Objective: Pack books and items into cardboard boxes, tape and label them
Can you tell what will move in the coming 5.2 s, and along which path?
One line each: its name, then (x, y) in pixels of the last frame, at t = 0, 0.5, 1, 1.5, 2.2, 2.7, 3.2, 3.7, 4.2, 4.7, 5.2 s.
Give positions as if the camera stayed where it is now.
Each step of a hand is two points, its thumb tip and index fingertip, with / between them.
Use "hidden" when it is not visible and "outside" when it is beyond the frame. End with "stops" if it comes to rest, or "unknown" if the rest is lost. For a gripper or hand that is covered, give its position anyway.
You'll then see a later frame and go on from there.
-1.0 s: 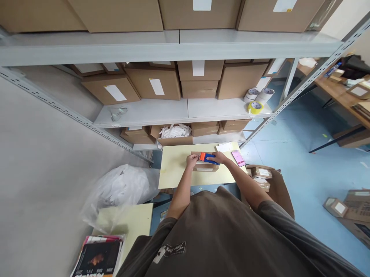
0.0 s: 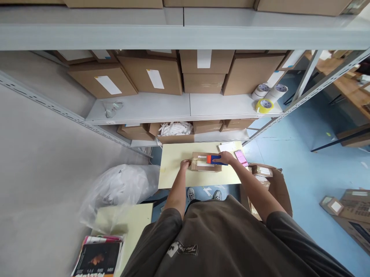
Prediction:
small cardboard box: (204, 162) (209, 164) (214, 163) (199, 160) (200, 163) (219, 162) (198, 159) (200, 165) (218, 163) (209, 161) (197, 166)
orange and blue tape dispenser: (215, 159) (213, 160) (241, 162) (216, 157) (206, 156) (246, 163) (210, 157) (205, 161) (240, 165) (233, 161) (198, 159)
left hand: (192, 159)/(191, 160) (199, 157)/(197, 157) (201, 158)/(200, 160) (187, 157)/(186, 160) (193, 155)/(193, 158) (210, 156)/(209, 158) (184, 154)/(186, 156) (193, 159)/(190, 158) (207, 159)/(204, 158) (196, 159)/(196, 160) (187, 155)/(190, 154)
right hand: (211, 161)/(218, 160) (212, 162)/(219, 158) (241, 164)/(248, 162) (214, 159)/(223, 159) (204, 159)/(212, 155) (247, 164)/(255, 166) (208, 162)/(216, 160) (203, 163)/(209, 161) (244, 166)/(248, 166) (234, 163)/(239, 164) (198, 160)/(203, 159)

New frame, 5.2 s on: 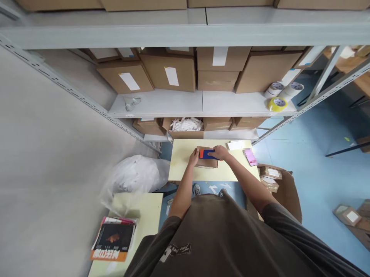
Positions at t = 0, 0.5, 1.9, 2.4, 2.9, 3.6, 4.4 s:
small cardboard box: (206, 160) (209, 157) (211, 158) (213, 151) (212, 151) (213, 154) (213, 154)
orange and blue tape dispenser: (207, 154) (230, 156) hidden (232, 164) stops
left hand: (197, 149)/(199, 149) (200, 151)/(200, 150) (203, 151)/(199, 148) (206, 159)/(203, 150) (207, 164)/(205, 156) (234, 150)/(233, 143) (229, 144)/(228, 143)
right hand: (208, 154)/(213, 154) (231, 155)/(236, 155) unknown

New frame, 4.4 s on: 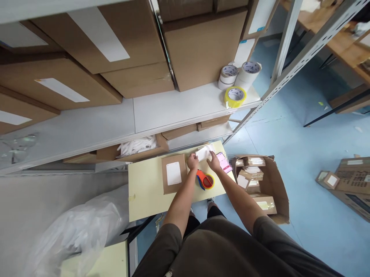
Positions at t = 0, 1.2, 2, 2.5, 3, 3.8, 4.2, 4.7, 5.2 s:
white label strip stack: (203, 154) (197, 167) (198, 164) (196, 166) (195, 166) (200, 155) (205, 155) stops
white shipping label: (201, 155) (182, 171) (180, 172) (177, 173) (176, 177) (163, 178) (157, 183) (144, 184) (147, 194)
left hand: (197, 156)/(197, 154) (178, 169)/(176, 168) (176, 171)/(175, 169) (172, 173)/(171, 171) (183, 172)/(178, 172) (166, 172)/(164, 174) (150, 181)/(152, 178) (146, 196)/(151, 188) (149, 206)/(156, 193)
right hand: (207, 159)/(209, 151) (192, 168)/(198, 165) (190, 166)/(194, 163) (188, 167)/(192, 165) (186, 169)/(188, 168) (202, 161)/(194, 153) (169, 184)/(172, 182) (153, 199)/(159, 194) (161, 207)/(165, 203)

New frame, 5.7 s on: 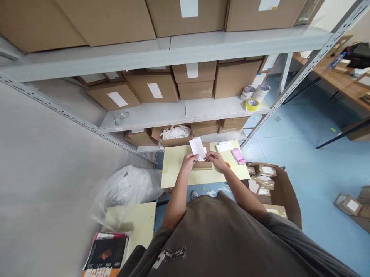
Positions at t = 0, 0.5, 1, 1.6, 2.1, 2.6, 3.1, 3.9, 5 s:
white shipping label: (197, 148) (202, 148) (210, 155) (199, 148) (164, 153) (163, 144) (199, 142) (204, 153) (204, 156)
white label backing paper: hidden hidden hidden (219, 149) (180, 138) hidden hidden hidden hidden
left hand: (199, 154)/(200, 153) (204, 154)/(200, 151) (210, 151)/(209, 152) (197, 145)/(196, 147) (162, 151)/(163, 152) (167, 148)/(167, 148) (201, 151)/(197, 147) (202, 158)/(199, 156) (206, 160)/(207, 154)
right hand: (205, 156)/(205, 157) (209, 157)/(209, 158) (217, 155)/(217, 156) (221, 149)/(224, 151) (178, 137)/(184, 138) (180, 140)/(183, 141) (204, 147)/(206, 150) (206, 157)/(208, 161) (208, 169)/(207, 161)

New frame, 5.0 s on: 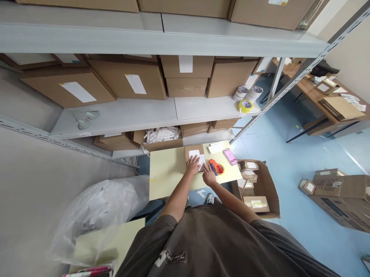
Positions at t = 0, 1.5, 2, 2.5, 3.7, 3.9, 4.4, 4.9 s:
small cardboard box: (195, 157) (178, 160) (216, 150) (248, 171) (256, 169) stops
left hand: (201, 165)/(201, 157) (175, 172)/(168, 163) (216, 158)/(214, 147) (273, 168)/(267, 160) (226, 144)/(223, 139) (206, 146)/(203, 140) (202, 161)/(201, 154) (208, 170)/(207, 166)
right hand: (204, 174)/(201, 165) (181, 174)/(182, 163) (226, 166)/(229, 160) unknown

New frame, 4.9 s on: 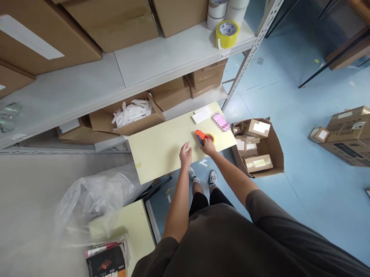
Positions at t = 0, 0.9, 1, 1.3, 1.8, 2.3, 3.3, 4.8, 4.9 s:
orange and blue tape dispenser: (204, 138) (191, 125) (186, 129) (171, 131) (176, 103) (172, 52) (173, 45) hidden hidden
black and orange magazine: (106, 263) (106, 263) (106, 263) (106, 263) (106, 263) (106, 263) (106, 263) (116, 260) (118, 255)
left hand: (191, 146)/(189, 141) (167, 121)/(173, 113) (162, 126)/(168, 120) (145, 123)/(152, 123) (142, 106)/(121, 90) (151, 95)/(129, 83) (156, 120)/(152, 113) outside outside
right hand: (201, 145)/(202, 141) (191, 138)/(197, 129) (187, 142)/(192, 132) (174, 143)/(177, 129) (180, 113)/(182, 106) (179, 60)/(175, 53) (185, 103)/(178, 97) outside (99, 275)/outside

